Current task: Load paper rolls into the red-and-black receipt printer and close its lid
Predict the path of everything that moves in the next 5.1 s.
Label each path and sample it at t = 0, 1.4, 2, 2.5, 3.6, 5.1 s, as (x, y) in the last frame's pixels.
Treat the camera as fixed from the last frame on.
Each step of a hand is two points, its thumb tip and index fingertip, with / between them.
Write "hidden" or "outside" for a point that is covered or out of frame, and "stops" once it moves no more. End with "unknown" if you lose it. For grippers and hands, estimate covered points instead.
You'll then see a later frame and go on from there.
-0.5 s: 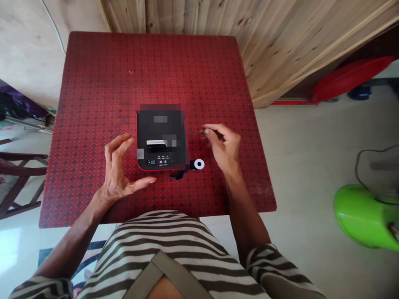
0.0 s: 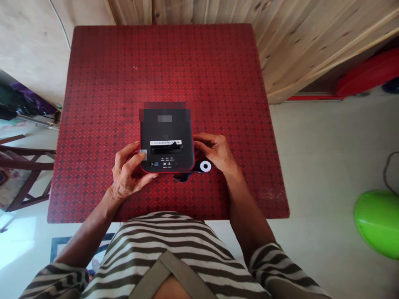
red-and-black receipt printer: (166, 140) (167, 140) (167, 139) (168, 140) (161, 134) (165, 132)
black paper roll with white end: hidden hidden hidden hidden (160, 133) (213, 120)
left hand: (158, 173)/(145, 153) (156, 174)/(144, 153) (155, 172)/(145, 153) (157, 172)/(145, 153) (156, 174)/(139, 148) (156, 171)/(142, 147)
right hand: (190, 144)/(185, 141) (189, 141)/(185, 142) (189, 139)/(187, 140) (189, 139)/(187, 141) (161, 134)/(160, 135) (220, 138)/(226, 127)

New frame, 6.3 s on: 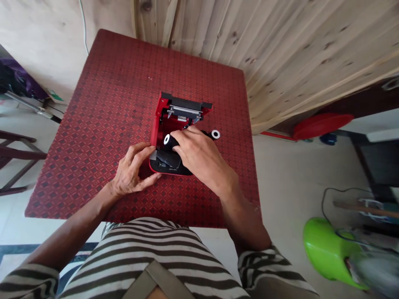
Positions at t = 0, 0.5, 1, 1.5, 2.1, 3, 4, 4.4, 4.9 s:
red-and-black receipt printer: (177, 135) (177, 136) (177, 136) (177, 135) (182, 135) (178, 143) (174, 145) stops
left hand: (161, 174)/(155, 146) (161, 174)/(155, 146) (161, 174)/(155, 146) (158, 177)/(151, 144) (171, 115)/(179, 78) (169, 183)/(177, 146) (158, 173)/(151, 150) (158, 173)/(157, 154) (159, 172)/(156, 153)
right hand: (178, 144)/(170, 144) (173, 140)/(169, 139) (171, 143)/(164, 141) (174, 153)/(168, 152) (179, 157)/(170, 158) (179, 164)/(169, 158) (190, 160)/(186, 160) stops

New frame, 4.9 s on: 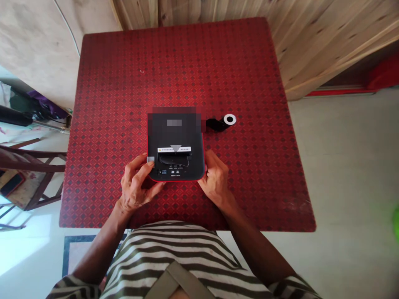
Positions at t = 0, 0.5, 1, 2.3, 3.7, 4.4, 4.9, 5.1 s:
red-and-black receipt printer: (176, 146) (177, 144) (178, 143) (174, 135) stops
black paper roll with white end: hidden hidden hidden (170, 141) (211, 176) stops
black paper roll with white end: (226, 121) (226, 121) (226, 121) (226, 121) (226, 121) (227, 123) (203, 139) (183, 152)
left hand: (163, 179)/(152, 162) (166, 181)/(153, 163) (165, 180)/(154, 162) (166, 180)/(144, 156) (167, 179)/(145, 155) stops
right hand: (199, 160)/(194, 162) (199, 160)/(196, 164) (200, 160)/(200, 167) (174, 137)/(169, 140) (208, 181)/(207, 171) (216, 130)/(225, 116) unknown

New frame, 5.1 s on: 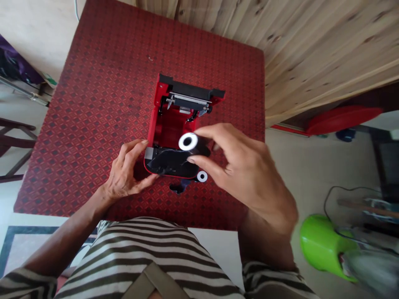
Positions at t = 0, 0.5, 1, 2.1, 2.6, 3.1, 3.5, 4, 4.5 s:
red-and-black receipt printer: (177, 130) (177, 129) (177, 130) (178, 132) (177, 140) (175, 141) (173, 142) (172, 143) (170, 138)
black paper roll with white end: (195, 145) (171, 133) (170, 134) (174, 140) hidden hidden hidden hidden hidden
left hand: (158, 174)/(147, 142) (158, 174)/(148, 141) (158, 173)/(148, 141) (158, 121)/(157, 48) (167, 186)/(175, 142) (169, 183)/(173, 144) (165, 180)/(145, 127) (159, 175)/(148, 142) (156, 171)/(151, 152)
right hand: (195, 157)/(187, 140) (178, 135)/(168, 136) (178, 135)/(168, 139) (177, 155)/(173, 157) (185, 163)/(177, 161) (183, 163)/(177, 161) (202, 132)/(197, 126) (192, 137)/(188, 137) (191, 137)/(187, 134)

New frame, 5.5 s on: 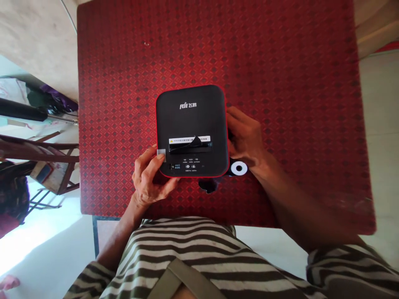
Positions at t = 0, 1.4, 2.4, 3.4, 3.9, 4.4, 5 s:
red-and-black receipt printer: (192, 131) (188, 128) (191, 122) (190, 117) (185, 117) (185, 115) (190, 116)
black paper roll with white end: hidden hidden (187, 131) (204, 132) (248, 114) stops
left hand: (179, 174)/(164, 155) (183, 178)/(164, 156) (180, 174)/(161, 155) (181, 173)/(154, 147) (183, 174)/(153, 146) (185, 178)/(155, 145) (183, 174)/(157, 144)
right hand: (216, 127)/(208, 130) (220, 124)/(210, 117) (237, 118)/(227, 117) (205, 137)/(201, 131) (241, 120)/(244, 109) (245, 177)/(251, 156) (241, 173)/(225, 154)

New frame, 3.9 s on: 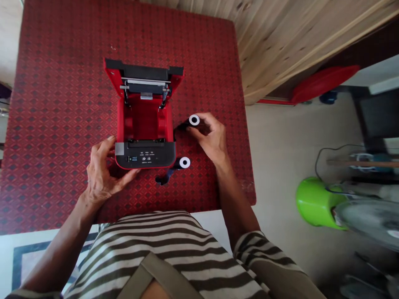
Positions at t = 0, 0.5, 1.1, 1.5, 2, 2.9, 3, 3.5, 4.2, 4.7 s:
red-and-black receipt printer: (145, 119) (146, 117) (147, 118) (148, 118) (148, 119) (138, 119) (139, 123) (148, 130) stops
black paper roll with white end: (181, 164) (181, 164) (181, 151) (143, 130) (147, 130) (142, 132) (142, 133) hidden hidden hidden
left hand: (142, 170)/(112, 138) (143, 174)/(114, 138) (141, 169)/(116, 138) (140, 170)/(116, 138) (140, 170)/(117, 138) (106, 102)/(98, 30) (121, 130)/(113, 55) (145, 178)/(140, 135) (146, 170)/(115, 130) (144, 176)/(114, 141)
right hand: (187, 127)/(189, 119) (189, 170)/(192, 154) (180, 159)/(169, 142) (148, 128)/(144, 134) (149, 127)/(146, 130) (153, 150)/(140, 149) (154, 152)/(139, 151) (154, 157)/(137, 153) (158, 174)/(174, 137) (158, 166)/(169, 141)

